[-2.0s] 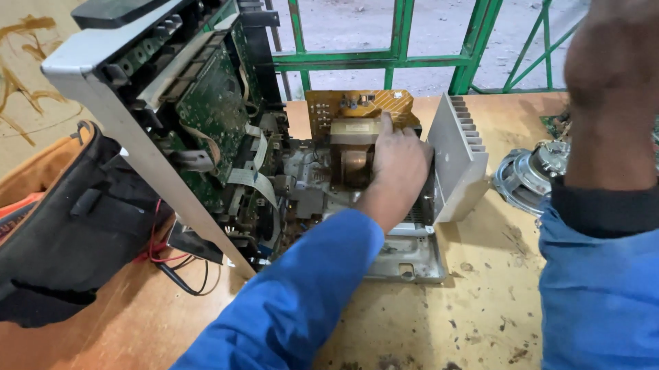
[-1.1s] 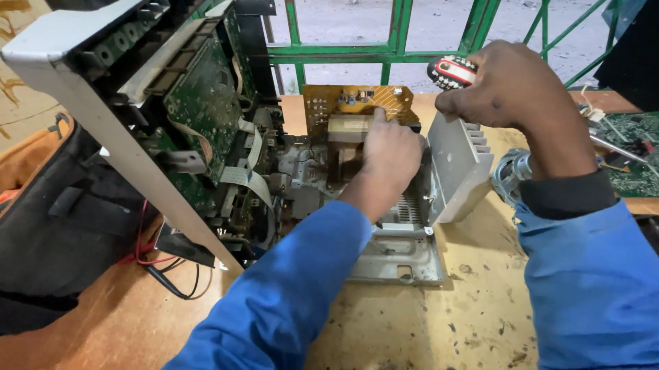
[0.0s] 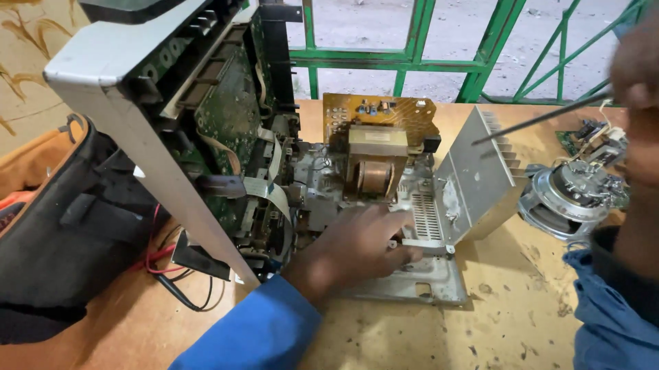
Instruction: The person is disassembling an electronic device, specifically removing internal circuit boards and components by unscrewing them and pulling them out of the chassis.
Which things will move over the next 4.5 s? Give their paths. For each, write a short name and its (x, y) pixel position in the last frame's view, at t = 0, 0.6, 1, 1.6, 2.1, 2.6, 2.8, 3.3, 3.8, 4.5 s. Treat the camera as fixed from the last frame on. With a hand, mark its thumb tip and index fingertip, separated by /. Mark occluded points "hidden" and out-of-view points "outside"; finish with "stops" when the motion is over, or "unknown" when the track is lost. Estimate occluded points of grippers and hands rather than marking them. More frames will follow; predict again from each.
screwdriver with red, white and black handle: (579, 79) (488, 100) (448, 132) (444, 136) (432, 130) (415, 140) (422, 141) (427, 140) (424, 140) (412, 141)
left hand: (415, 241)/(411, 229) (415, 260)/(430, 246) (408, 260)/(436, 255) (378, 258)/(392, 251) (387, 250)/(392, 249) (383, 254)/(384, 250) stops

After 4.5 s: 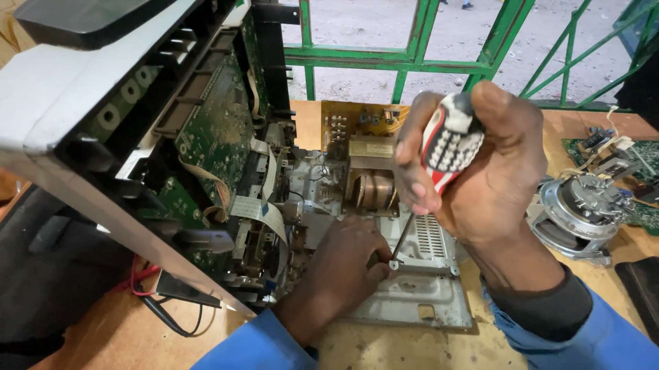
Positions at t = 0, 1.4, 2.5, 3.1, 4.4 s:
screwdriver with red, white and black handle: (437, 179) (454, 184) (445, 192) (428, 192) (432, 199)
left hand: (391, 270)/(387, 264) (388, 269)/(388, 263) (373, 267)/(378, 268) (369, 261)/(379, 263) (366, 257)/(378, 265)
right hand: (480, 92)/(408, 161) (519, 88)/(453, 126) (507, 100)/(438, 139) (465, 84)/(413, 142) (486, 102)/(410, 155)

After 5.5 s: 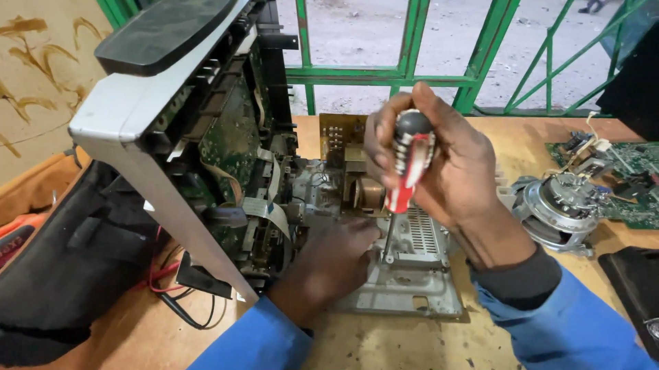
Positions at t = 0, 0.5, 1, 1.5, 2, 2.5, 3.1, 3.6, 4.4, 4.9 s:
left hand: (372, 248)/(372, 254) (370, 234)/(363, 231) (348, 220)/(353, 217) (341, 209)/(338, 210) (330, 203)/(338, 181) (339, 241)/(346, 253) (333, 222)/(336, 205) (389, 220)/(412, 225) (393, 230)/(403, 224) (401, 229)/(396, 225)
right hand: (422, 93)/(386, 142) (425, 107)/(403, 111) (443, 85)/(394, 119) (446, 92)/(397, 127) (430, 98)/(406, 109) (420, 101)/(400, 102) (449, 84)/(399, 110) (427, 99)/(381, 146) (431, 112)/(390, 136) (387, 151)/(390, 128)

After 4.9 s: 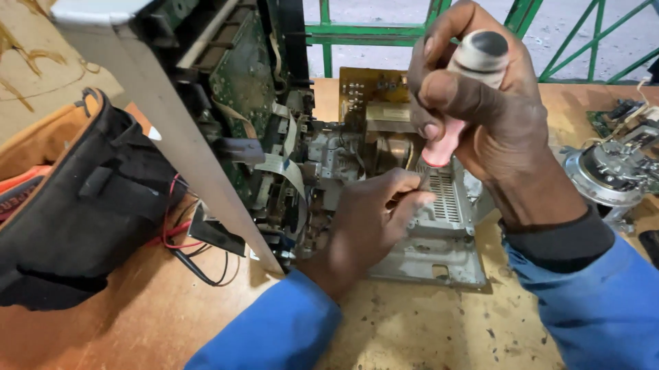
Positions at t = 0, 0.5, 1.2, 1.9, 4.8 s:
screwdriver with red, white and black handle: (447, 139) (441, 141) (434, 141) (456, 133) outside
left hand: (428, 194)/(421, 191) (430, 198)/(410, 201) (423, 198)/(416, 198) (418, 188)/(395, 208) (459, 97)/(472, 108)
right hand: (431, 89)/(432, 65) (411, 108)/(420, 75) (402, 109)/(418, 71) (429, 56)/(461, 52) unknown

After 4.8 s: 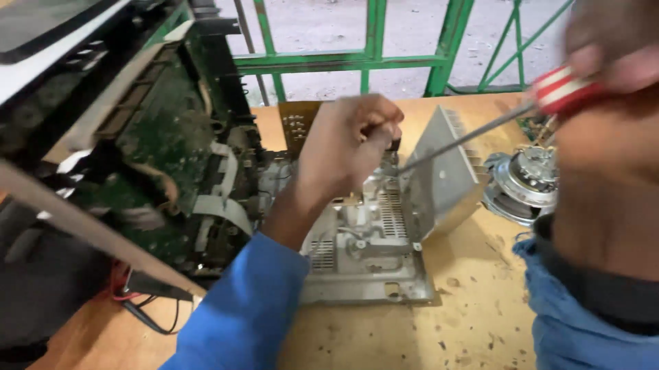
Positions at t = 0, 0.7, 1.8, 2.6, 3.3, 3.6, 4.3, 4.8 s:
screwdriver with red, white and black handle: (551, 95) (385, 143) (372, 123) (363, 120) (356, 116) (377, 112) (372, 114) (348, 115)
left hand: (387, 124)/(398, 133) (370, 174)/(372, 174) (376, 158)/(381, 142) (375, 145)/(374, 123) (382, 135)/(363, 114) (381, 137)/(385, 118) (380, 137)/(366, 118) (381, 133)/(355, 118)
right hand: outside (403, 74)/(380, 97) (391, 39)/(373, 51) (369, 31)/(346, 62) (349, 39)/(367, 41) (410, 13)/(367, 39) (360, 33)/(376, 33) (346, 34)/(355, 35)

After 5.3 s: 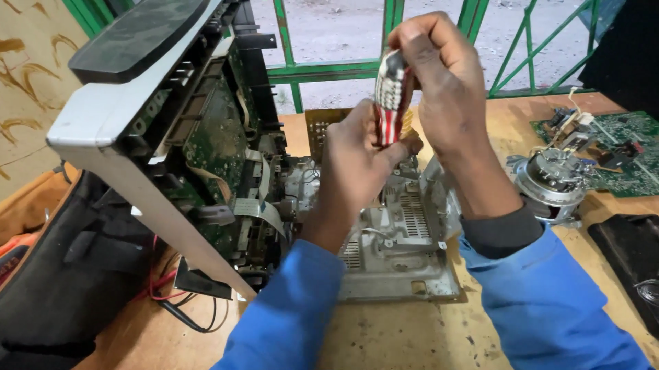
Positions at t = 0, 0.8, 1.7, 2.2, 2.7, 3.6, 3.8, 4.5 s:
screwdriver with red, white and black handle: (388, 121) (405, 124) (396, 125) (391, 123) (391, 123) (400, 118) (393, 116) (395, 119)
left hand: (410, 141)/(395, 131) (381, 129)/(399, 118) (413, 140)/(393, 138) (406, 138)/(405, 114) (402, 142)/(407, 108) (396, 137)/(397, 126) (392, 141)/(396, 121) (399, 149)/(413, 122)
right hand: (403, 33)/(391, 49) (449, 19)/(413, 37) (392, 41)/(406, 44) (370, 57)/(403, 44) (363, 68)/(408, 40) (366, 65)/(403, 45) (355, 77)/(392, 50) (354, 82)/(382, 61)

